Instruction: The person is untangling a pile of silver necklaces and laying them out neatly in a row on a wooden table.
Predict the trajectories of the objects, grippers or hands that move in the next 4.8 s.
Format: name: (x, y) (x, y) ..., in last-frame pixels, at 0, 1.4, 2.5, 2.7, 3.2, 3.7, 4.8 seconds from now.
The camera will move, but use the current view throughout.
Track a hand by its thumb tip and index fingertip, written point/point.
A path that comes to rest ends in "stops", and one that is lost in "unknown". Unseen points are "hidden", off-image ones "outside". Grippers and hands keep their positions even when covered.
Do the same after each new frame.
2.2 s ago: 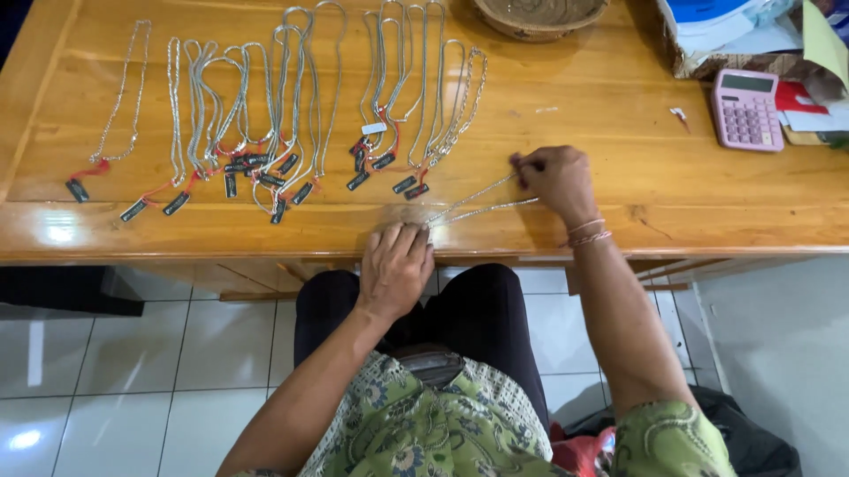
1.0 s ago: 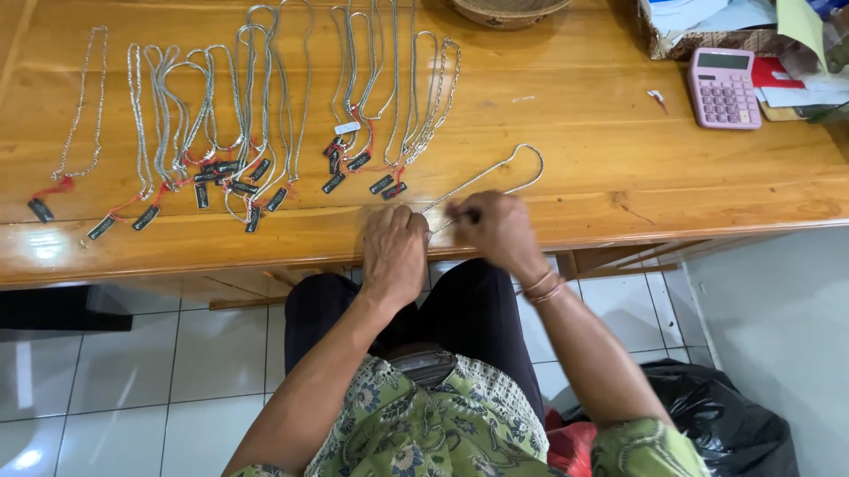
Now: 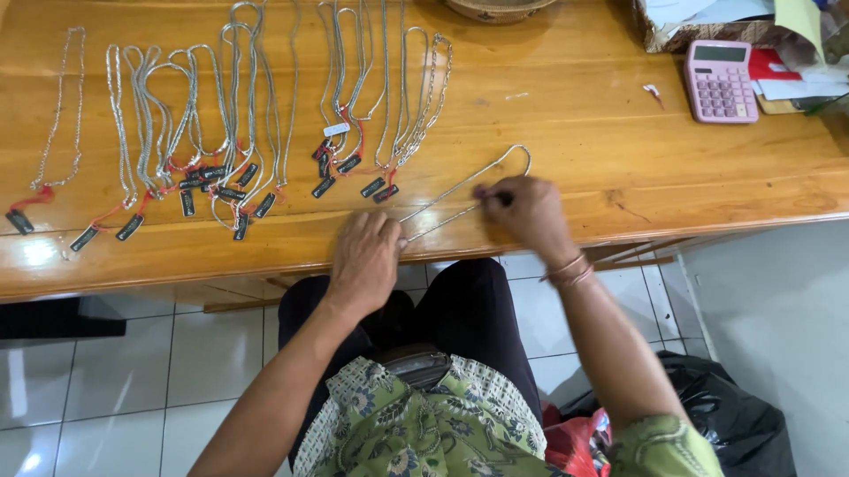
silver chain necklace with black tag: (458, 192) (449, 197) (446, 197) (453, 201) (443, 198) stops
small dark purple polishing cloth: (482, 195) (486, 190) (457, 217) (510, 187) (456, 212) (484, 192) (450, 221)
left hand: (402, 242)/(391, 243) (435, 245)/(428, 247) (429, 248)/(422, 251) (412, 246)/(408, 243) (440, 238)/(429, 239) stops
right hand: (486, 204)/(484, 197) (496, 198)/(496, 192) (466, 228)/(460, 223) (511, 190)/(505, 185) (462, 220)/(458, 213) (490, 200)/(489, 197) (458, 229)/(454, 222)

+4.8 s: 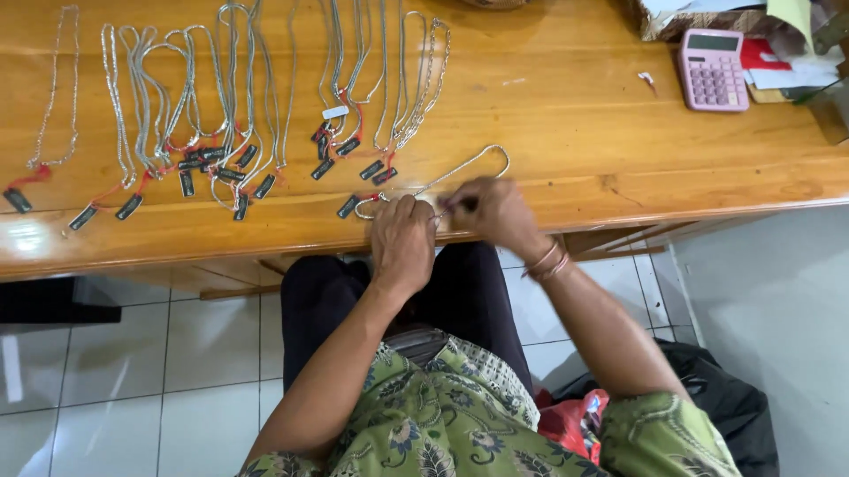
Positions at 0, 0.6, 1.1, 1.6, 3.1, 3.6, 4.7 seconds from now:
silver chain necklace with black tag: (438, 184) (436, 190) (439, 182) (442, 165) (438, 166) (442, 174) (461, 171)
small dark purple polishing cloth: (447, 204) (493, 171) (506, 160) (458, 184) (452, 193) (479, 163) (489, 154)
left hand: (437, 219)/(427, 223) (433, 227)/(424, 228) (414, 228)/(407, 227) (435, 214)/(428, 212) (453, 213)/(443, 212) (451, 219)/(439, 221) (462, 210)/(448, 211)
right hand: (455, 211)/(451, 204) (498, 182)/(495, 177) (508, 160)/(507, 163) (466, 191)/(459, 181) (458, 196)/(453, 191) (485, 172)/(480, 165) (496, 162)/(492, 156)

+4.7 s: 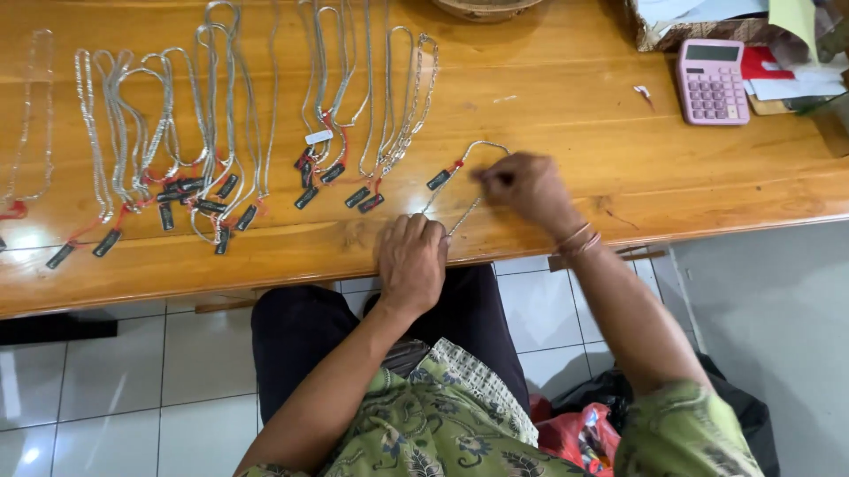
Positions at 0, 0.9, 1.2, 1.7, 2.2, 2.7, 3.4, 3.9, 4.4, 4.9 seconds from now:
small dark purple polishing cloth: (480, 176) (414, 244) (447, 218) (400, 245) (401, 241) (431, 227) (393, 245) (395, 243) (427, 231) (470, 202)
left hand: (452, 239)/(437, 240) (407, 269)/(403, 253) (408, 274)/(404, 251) (402, 272)/(401, 250) (385, 279)/(381, 247) (383, 281)/(367, 243) stops
right hand: (487, 185)/(483, 178) (430, 245)/(423, 237) (452, 220)/(445, 214) (405, 256)/(401, 248) (404, 249)/(400, 243) (434, 234)/(428, 228) (401, 251)/(394, 249) (405, 254)/(398, 247) (432, 238)/(428, 233) (475, 213)/(473, 207)

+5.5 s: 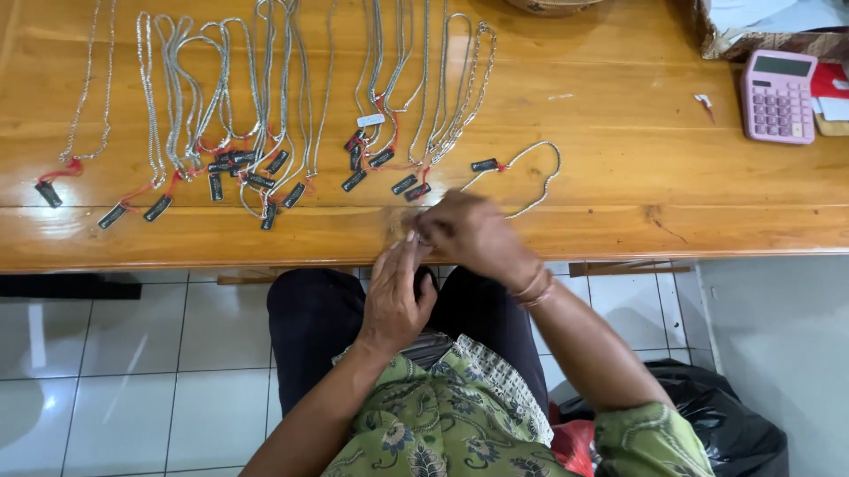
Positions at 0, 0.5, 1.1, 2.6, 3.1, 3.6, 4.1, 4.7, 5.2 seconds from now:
silver chain necklace with black tag: (491, 189) (495, 191) (497, 201) (474, 214) (474, 216) (474, 215) (486, 196) stops
small dark purple polishing cloth: (421, 225) (437, 211) (505, 209) (542, 176) (547, 177) (508, 210) (504, 210) (421, 205) (435, 203)
left hand: (427, 272)/(413, 233) (427, 274)/(414, 235) (433, 272)/(438, 239) (414, 219)/(408, 218) (380, 238)/(383, 227) (391, 242)/(395, 221) (400, 239)/(398, 219) (415, 231)/(406, 223) (415, 229)/(407, 230)
right hand: (425, 230)/(418, 229) (444, 215)/(439, 216) (505, 223)/(504, 213) (552, 185)/(546, 180) (560, 187)/(551, 177) (516, 219)/(504, 210) (512, 220)/(503, 210) (428, 214)/(426, 205) (446, 214)/(443, 205)

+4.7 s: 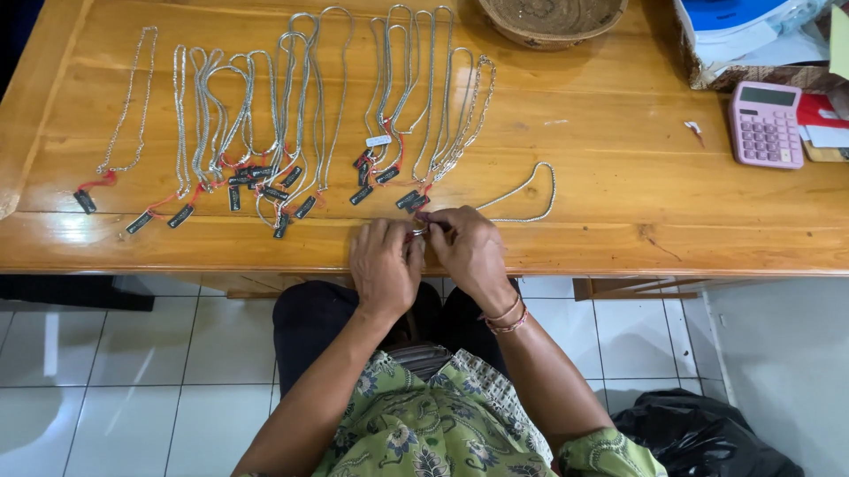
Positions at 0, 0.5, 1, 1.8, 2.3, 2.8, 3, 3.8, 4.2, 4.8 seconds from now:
silver chain necklace with black tag: (491, 205) (486, 206) (477, 214) (476, 214) (477, 211) (478, 214) (469, 220) stops
small dark purple polishing cloth: (424, 219) (438, 217) (489, 199) (465, 218) (417, 227) (421, 225) (517, 186) (475, 215) (537, 199) (519, 187)
left hand: (418, 243)/(410, 234) (418, 240)/(411, 241) (417, 239)/(414, 250) (402, 257)/(396, 267) (409, 250)/(402, 261) (405, 251)/(395, 254) (399, 244)/(395, 249) (407, 261)/(399, 266) (405, 264)/(395, 268) (406, 247)/(398, 247)
right hand: (431, 227)/(429, 218) (448, 227)/(446, 219) (497, 210)/(493, 203) (469, 224)/(462, 218) (425, 232)/(420, 226) (427, 228)/(424, 225) (525, 190)/(521, 185) (481, 223)/(476, 220) (544, 208)/(544, 203) (528, 196)/(524, 190)

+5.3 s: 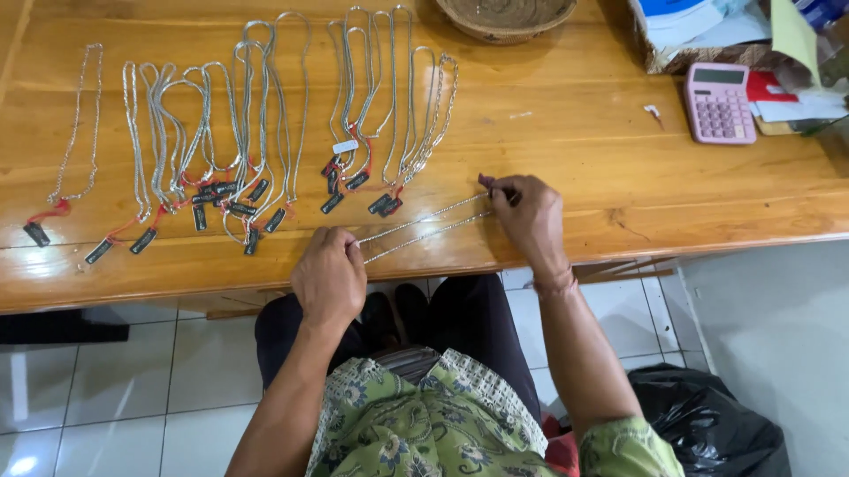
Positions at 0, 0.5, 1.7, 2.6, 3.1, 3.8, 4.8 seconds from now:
silver chain necklace with black tag: (427, 227) (440, 220) (429, 229) (431, 227) (438, 231) (448, 223) (436, 226)
small dark purple polishing cloth: (486, 182) (484, 194) (437, 204) (493, 204) (479, 210) (481, 205) (510, 191)
left hand: (356, 248)/(351, 250) (397, 240)/(386, 235) (360, 249)/(354, 256) (423, 261)/(414, 258) (409, 273)/(401, 281) (399, 267)/(402, 251) (410, 263)/(404, 250)
right hand: (493, 195)/(490, 186) (490, 205)/(488, 197) (441, 211)/(433, 202) (497, 212)/(493, 203) (485, 219)/(479, 213) (488, 214)/(480, 205) (521, 202)/(518, 194)

